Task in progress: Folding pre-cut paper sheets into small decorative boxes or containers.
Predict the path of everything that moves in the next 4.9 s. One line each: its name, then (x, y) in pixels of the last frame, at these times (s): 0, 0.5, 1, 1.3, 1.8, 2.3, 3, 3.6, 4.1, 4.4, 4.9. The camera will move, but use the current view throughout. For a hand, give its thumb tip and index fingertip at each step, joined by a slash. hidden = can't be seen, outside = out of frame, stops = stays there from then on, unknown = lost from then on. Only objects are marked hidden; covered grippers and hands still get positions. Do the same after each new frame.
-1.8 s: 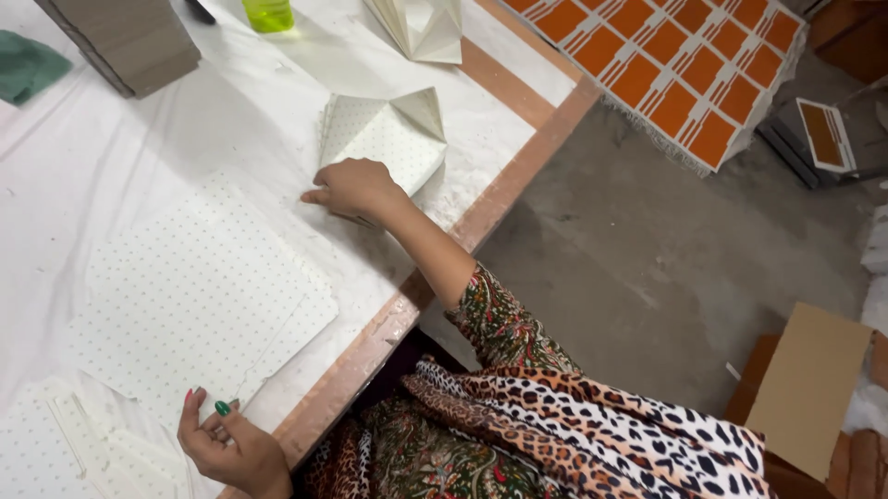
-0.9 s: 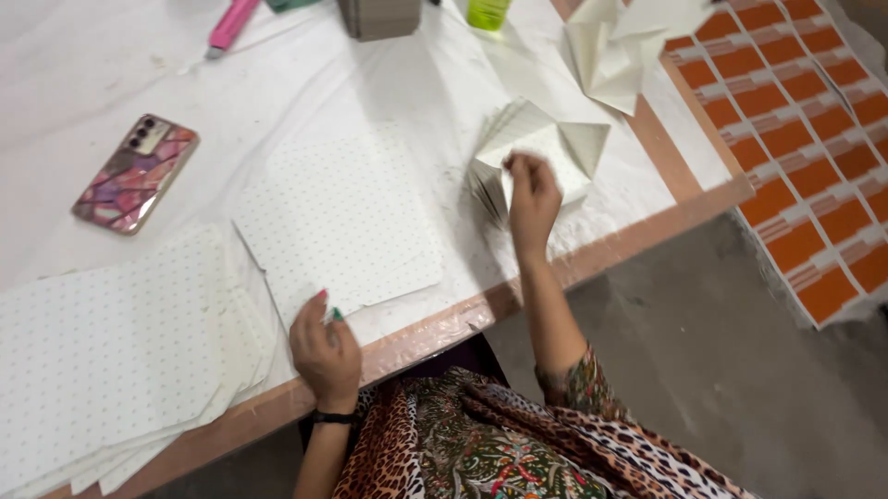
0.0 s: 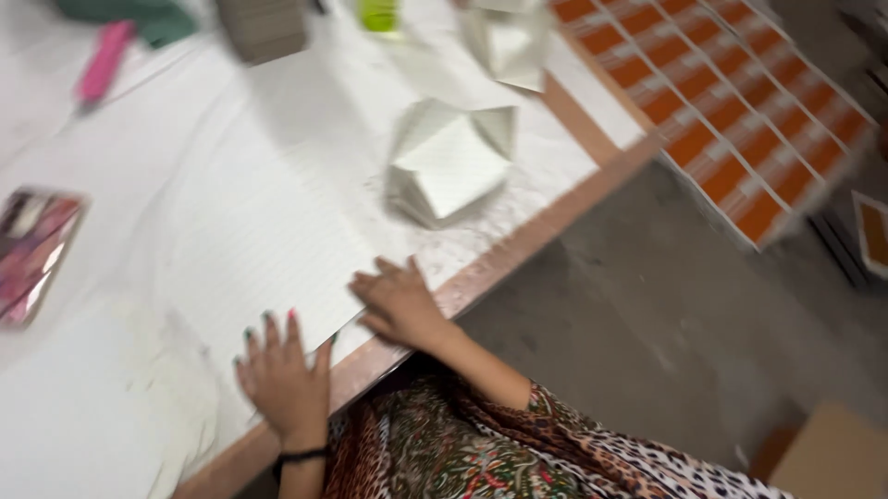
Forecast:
white dotted pre-cut paper sheet: (264, 263) (264, 268) (252, 281) (246, 274) (274, 295) (303, 339) (252, 279) (283, 294) (299, 336) (300, 358) (310, 390)
thin pile of dotted paper sheets: (264, 236) (264, 236) (264, 236) (264, 236) (264, 236) (264, 236) (247, 246) (283, 277) (295, 306) (273, 300) (273, 300)
left hand: (330, 340)/(288, 313) (296, 351)/(288, 342) (289, 360)/(291, 354) (274, 344)/(270, 334) (285, 360)/(293, 338) (372, 378)/(370, 368) (212, 380)/(161, 362) (239, 345)/(212, 344) (295, 403)/(254, 397) (340, 421)/(297, 407) (398, 390)/(359, 351)
right hand: (357, 320)/(351, 283) (346, 311)/(344, 262) (339, 307)/(343, 263) (339, 294)/(339, 266) (376, 290)/(373, 268) (385, 286)/(388, 237) (318, 204)/(311, 166) (329, 250)/(335, 207) (373, 312)/(371, 272) (397, 331)/(399, 286) (385, 335)/(373, 306)

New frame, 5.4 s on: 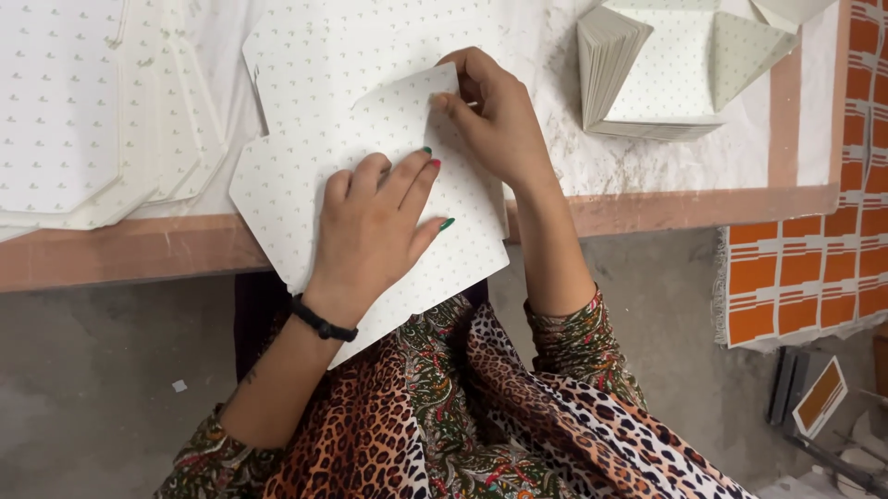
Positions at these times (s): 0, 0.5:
right hand: (437, 96)/(440, 77) (436, 140)/(425, 102)

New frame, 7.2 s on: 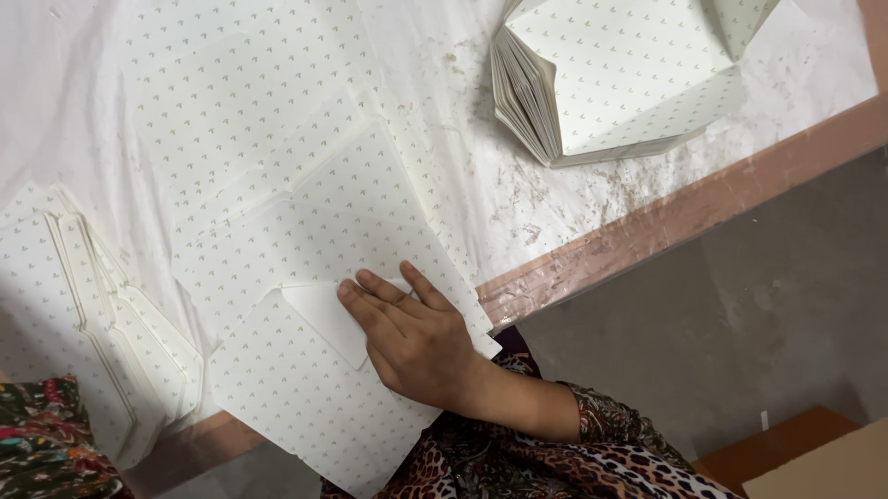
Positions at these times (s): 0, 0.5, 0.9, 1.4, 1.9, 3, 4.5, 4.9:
white dotted pre-cut paper sheet: (333, 367) (337, 360) (340, 354) (348, 383) (362, 366) (361, 339) (359, 369) (383, 354)
right hand: (376, 323)/(345, 285) (382, 319)/(353, 284) (382, 312)/(356, 280) (378, 335)/(350, 303) (381, 342)/(339, 298) (388, 327)/(327, 287) (403, 359)/(385, 276) (476, 286)/(472, 286)

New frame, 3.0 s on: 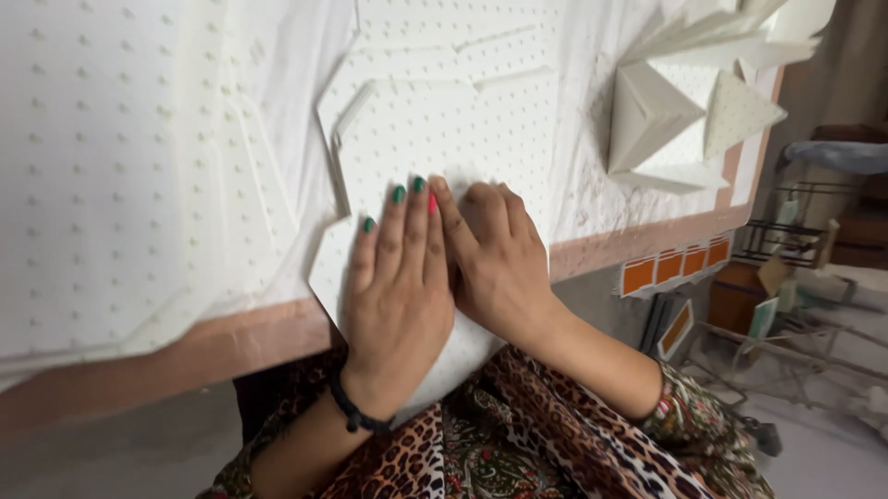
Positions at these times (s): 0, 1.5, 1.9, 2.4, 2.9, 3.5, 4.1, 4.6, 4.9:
white dotted pre-cut paper sheet: (423, 249) (396, 285) (431, 273) (416, 244) (475, 360) (392, 255) (386, 250) (394, 268) (379, 262)
left hand: (432, 251)/(422, 199) (345, 387)/(345, 356) (371, 389)/(342, 375) (378, 323)/(268, 239) (471, 340)/(543, 266) (471, 299)/(489, 250) (477, 289)/(492, 250) (449, 286)/(446, 238) (462, 282)/(465, 244)
right hand: (450, 245)/(440, 177) (445, 285)/(467, 194) (554, 226)/(541, 227) (536, 309)/(536, 268) (611, 320)/(613, 245) (543, 231)/(550, 184) (527, 262)/(543, 202) (464, 310)/(473, 250) (477, 290)/(470, 260)

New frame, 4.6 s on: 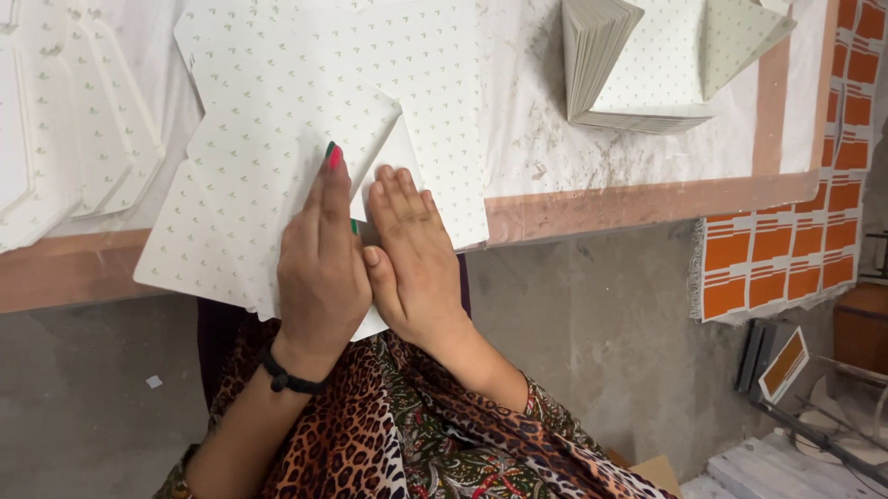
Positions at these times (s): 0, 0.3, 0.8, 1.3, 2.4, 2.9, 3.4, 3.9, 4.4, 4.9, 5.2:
white dotted pre-cut paper sheet: (284, 194) (279, 193) (283, 175) (279, 181) (283, 174) (283, 173) (267, 171) (265, 175) (272, 169) (256, 175) (275, 184)
left hand: (354, 221)/(345, 169) (379, 224)/(375, 181) (379, 219)/(379, 185) (380, 218)/(376, 191) (379, 211)/(380, 177) (367, 217)/(372, 186) (370, 216)/(370, 180) (359, 218)/(364, 183) (364, 222)/(370, 188) (356, 220)/(365, 189) (349, 242)/(323, 186)
right hand: (370, 246)/(376, 183) (394, 233)/(380, 197) (400, 198)/(403, 139) (393, 178)/(398, 111) (401, 178)/(417, 148) (398, 216)/(418, 167) (391, 225)/(416, 163) (393, 259)/(413, 192) (408, 234)/(422, 212) (413, 265)/(419, 215) (430, 243)/(444, 209)

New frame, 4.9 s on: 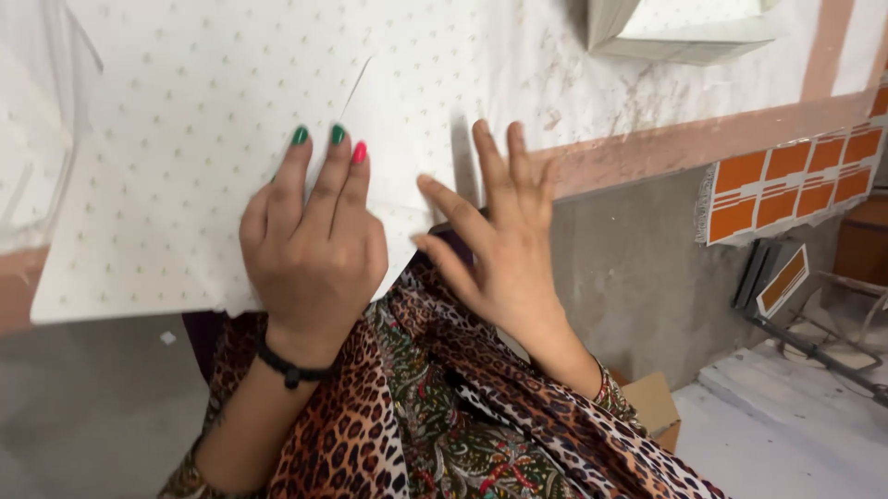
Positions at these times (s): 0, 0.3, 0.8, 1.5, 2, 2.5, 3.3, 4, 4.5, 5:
white dotted pre-cut paper sheet: (222, 146) (248, 154) (256, 154) (307, 145) (277, 148) (265, 145) (272, 150) (321, 204) (367, 159) (356, 184)
left hand: (348, 192)/(356, 154) (342, 219)/(303, 162) (381, 211)/(401, 173) (415, 239)/(431, 184) (407, 214)/(428, 163) (404, 222)/(398, 192) (400, 207)/(403, 159) (417, 393)/(426, 367) (422, 336)/(400, 297) (378, 347)/(387, 322)
right hand: (417, 236)/(421, 179) (435, 211)/(450, 172) (462, 188)/(465, 181) (506, 169)/(503, 149) (466, 166)/(471, 132) (424, 198)/(418, 171) (453, 181)/(449, 143) (597, 250)/(631, 233) (469, 307)/(480, 308) (482, 306)/(497, 279)

